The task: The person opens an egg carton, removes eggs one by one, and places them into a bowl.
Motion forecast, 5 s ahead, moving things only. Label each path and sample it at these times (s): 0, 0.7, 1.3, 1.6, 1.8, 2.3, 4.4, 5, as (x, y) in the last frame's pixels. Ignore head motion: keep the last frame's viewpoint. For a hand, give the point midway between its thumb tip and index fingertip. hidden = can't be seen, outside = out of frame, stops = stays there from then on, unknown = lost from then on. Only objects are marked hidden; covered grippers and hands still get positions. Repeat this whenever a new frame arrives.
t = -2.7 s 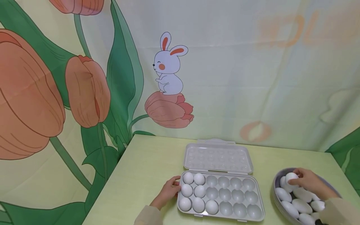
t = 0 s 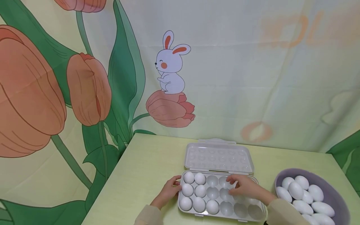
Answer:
white egg: (213, 207) (211, 206) (211, 206) (212, 205) (215, 199) (237, 184) hidden (324, 194)
right hand: (218, 179) (202, 195) (202, 197) (203, 195) (205, 189) (225, 173) unknown

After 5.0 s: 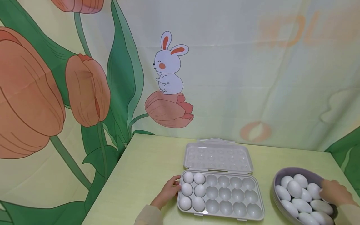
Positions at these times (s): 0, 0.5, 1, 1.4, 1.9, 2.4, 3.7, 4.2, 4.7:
white egg: (199, 204) (199, 204) (199, 204) (199, 204) (199, 204) (199, 204) (197, 204) (204, 196) (224, 178)

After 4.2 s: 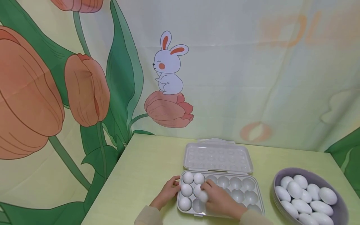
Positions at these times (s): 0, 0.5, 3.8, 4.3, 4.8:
white egg: (204, 196) (223, 178) hidden (310, 197) (314, 202)
right hand: (198, 187) (215, 171) unknown

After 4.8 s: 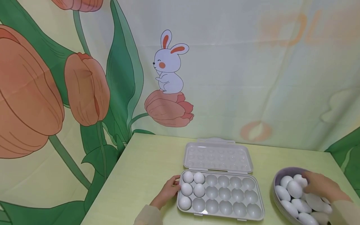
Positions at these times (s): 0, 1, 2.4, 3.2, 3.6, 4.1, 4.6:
white egg: (199, 190) (199, 190) (206, 176) (243, 156) (271, 158) (297, 165) (303, 174)
right hand: (283, 176) (202, 179) (199, 169) (230, 152) (254, 152) (279, 160) (285, 169)

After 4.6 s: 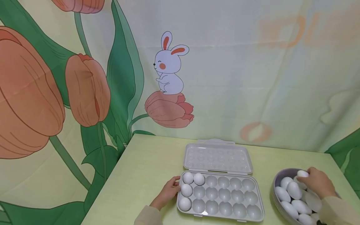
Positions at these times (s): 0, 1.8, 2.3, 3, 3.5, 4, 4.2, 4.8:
white egg: (303, 175) (309, 186) stops
right hand: (285, 170) (281, 163) (241, 155) (201, 168) (193, 171) (193, 171) (193, 171) (198, 170)

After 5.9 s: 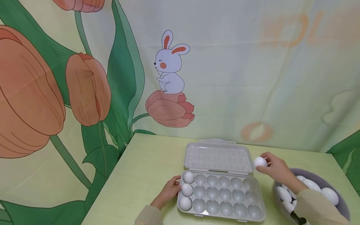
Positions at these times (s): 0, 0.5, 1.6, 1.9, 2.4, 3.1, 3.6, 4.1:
white egg: (260, 163) (283, 179) (288, 197) (288, 196) (287, 195) (292, 198) stops
right hand: (245, 158) (266, 172) (273, 188) (272, 188) (270, 186) (226, 175) (199, 183) (188, 193)

